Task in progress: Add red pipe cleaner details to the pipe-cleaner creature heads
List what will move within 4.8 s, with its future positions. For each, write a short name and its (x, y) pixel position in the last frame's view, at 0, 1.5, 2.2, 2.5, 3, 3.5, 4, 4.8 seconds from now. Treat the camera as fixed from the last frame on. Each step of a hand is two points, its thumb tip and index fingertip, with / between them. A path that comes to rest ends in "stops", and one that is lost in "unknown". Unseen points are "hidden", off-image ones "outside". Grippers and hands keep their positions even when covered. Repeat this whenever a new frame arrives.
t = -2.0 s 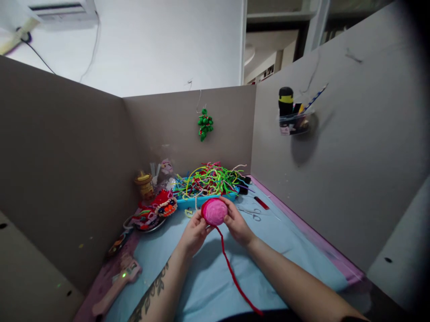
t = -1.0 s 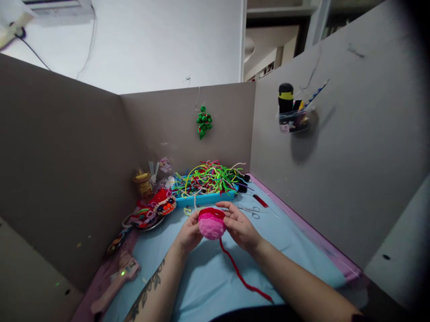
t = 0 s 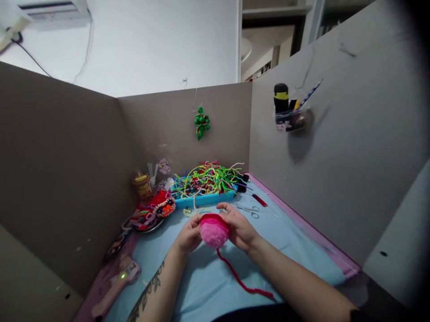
pink pipe-cleaner creature head: (214, 231) (199, 209) (205, 209) (205, 209) (206, 210) (200, 209) (206, 210) (202, 210)
red pipe cleaner: (237, 277) (217, 201) (221, 207) (221, 212) (221, 212) (220, 213) (222, 214) (218, 215)
left hand: (207, 228)/(207, 220) (196, 210)/(198, 209) (198, 212)/(201, 209) (199, 212)/(201, 209) (200, 213)/(202, 209) (200, 211)/(200, 208) (202, 212)/(204, 209) (199, 212)/(200, 208)
right hand: (220, 215)/(218, 207) (219, 213)/(221, 216) (215, 219)/(218, 218) (214, 220)/(217, 218) (216, 218)/(221, 219) (215, 219)/(219, 213) (214, 218)/(217, 218) (215, 219)/(217, 221)

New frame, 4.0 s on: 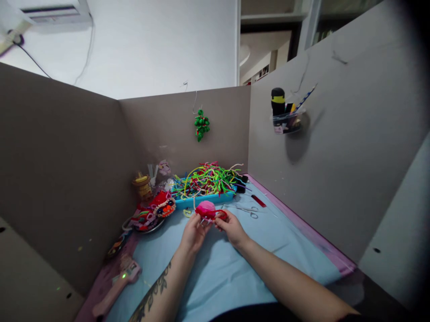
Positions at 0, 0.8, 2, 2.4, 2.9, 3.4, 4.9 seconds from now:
pink pipe-cleaner creature head: (206, 210) (202, 210) (209, 212) (218, 224) (226, 229) (214, 220) (225, 230)
red pipe cleaner: (222, 214) (218, 215) (215, 223) (218, 241) (226, 205) (212, 200) (228, 207)
left hand: (203, 212)/(205, 209) (200, 212)/(200, 208) (209, 217)/(206, 210) (219, 228)/(218, 222) (224, 229)/(226, 227) (215, 221)/(214, 218) (223, 233)/(222, 233)
right hand: (215, 218)/(217, 218) (215, 219)/(218, 221) (209, 226)/(212, 227) (216, 217)/(213, 213) (227, 202)/(224, 204) (217, 216)/(219, 216) (225, 207)/(226, 212)

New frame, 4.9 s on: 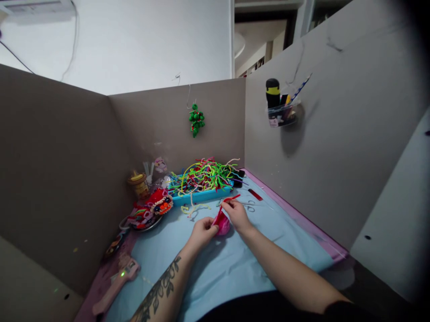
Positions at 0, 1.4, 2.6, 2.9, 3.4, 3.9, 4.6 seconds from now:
pink pipe-cleaner creature head: (222, 224) (214, 225) stops
red pipe cleaner: (224, 202) (235, 220) (235, 235) (235, 234) (204, 246) (208, 254) (196, 244)
left hand: (220, 227)/(219, 228) (210, 221)/(211, 218) (210, 224)/(209, 228) (211, 223)/(211, 223) (215, 223)/(215, 227) (212, 220)/(213, 225) (211, 218)/(212, 224)
right hand: (222, 203)/(223, 207) (217, 213)/(215, 215) (211, 219)/(215, 221) (211, 218)/(216, 220) (214, 218)/(215, 222) (217, 211)/(214, 211) (214, 217)/(214, 212)

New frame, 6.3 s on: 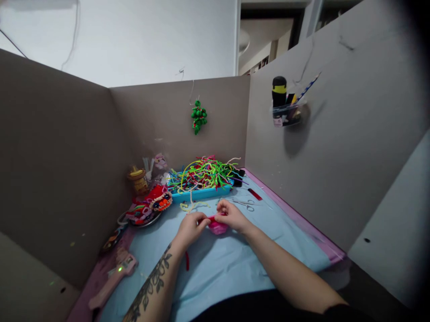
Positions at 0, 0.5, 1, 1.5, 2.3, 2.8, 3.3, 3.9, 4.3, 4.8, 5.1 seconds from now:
pink pipe-cleaner creature head: (218, 225) (217, 230) (210, 208) (210, 209) (208, 208) (200, 203) (202, 206) (202, 205) (187, 200) (201, 204) (202, 206)
red pipe cleaner: (187, 259) (187, 259) (191, 253) (194, 249) (192, 250) (211, 227) (227, 240) (220, 234) (207, 217) (215, 211) (214, 214)
left hand: (209, 220)/(209, 223) (213, 223)/(213, 227) (208, 214)/(205, 213) (203, 210)/(210, 207) (203, 208)/(207, 206) (193, 203)/(194, 201) (195, 204)/(199, 202) (200, 206)/(200, 201) (186, 200)/(186, 197) (194, 204)/(197, 201) (194, 204)/(199, 202)
right hand: (214, 218)/(219, 211) (215, 217)/(218, 212) (213, 214)/(213, 196) (215, 214)/(213, 198) (213, 212)/(213, 196) (202, 230)/(204, 227) (211, 214)/(212, 219) (209, 218)/(210, 218) (214, 222)/(212, 223) (212, 214)/(213, 214) (210, 216)/(212, 217)

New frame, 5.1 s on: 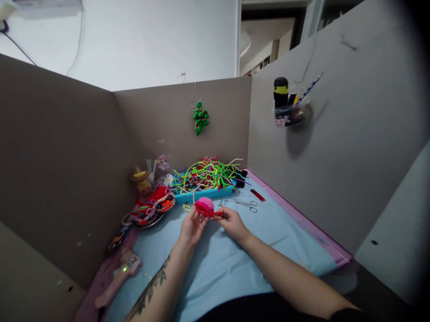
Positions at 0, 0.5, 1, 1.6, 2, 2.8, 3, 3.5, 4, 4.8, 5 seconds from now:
pink pipe-cleaner creature head: (205, 207) (208, 208) (209, 206) (209, 206) (208, 205) (208, 205) (208, 207) (205, 210) (207, 210) (213, 213) (210, 209)
red pipe cleaner: (217, 215) (217, 216) (215, 217) (213, 219) (213, 219) (212, 216) (212, 215) (210, 216) (214, 215) (210, 208) (207, 207)
left hand: (197, 205)/(202, 203) (200, 206)/(203, 204) (210, 213)/(206, 202) (209, 212)/(203, 202) (209, 212)/(205, 202) (208, 210)/(205, 204) (209, 211)/(207, 208) (211, 214)/(207, 214) (216, 221)/(215, 220) unknown
right hand: (213, 217)/(215, 218) (219, 217)/(214, 216) (221, 220)/(214, 219) (220, 220)/(217, 220) (217, 218)/(214, 218) (218, 217)/(215, 219) (217, 216)/(216, 220) (217, 218)/(212, 213) (216, 215)/(213, 216) (219, 211)/(217, 204) (213, 217)/(214, 219)

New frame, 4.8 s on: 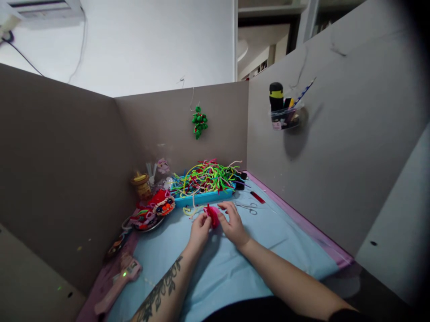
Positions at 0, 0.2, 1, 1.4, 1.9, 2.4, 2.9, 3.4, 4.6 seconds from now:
pink pipe-cleaner creature head: (212, 216) (210, 212) (210, 215) (206, 211) (213, 215) (221, 222) (216, 223) stops
red pipe cleaner: (209, 211) (207, 210) (208, 217) (210, 217) (215, 218) (230, 205) (223, 201) stops
right hand: (218, 214)/(216, 207) (213, 220)/(213, 222) (214, 230)/(212, 231) (212, 231)/(211, 233) (216, 217)/(215, 220) (229, 202)/(228, 206) (218, 216)/(214, 216) (217, 220)/(216, 222) (222, 207)/(223, 212)

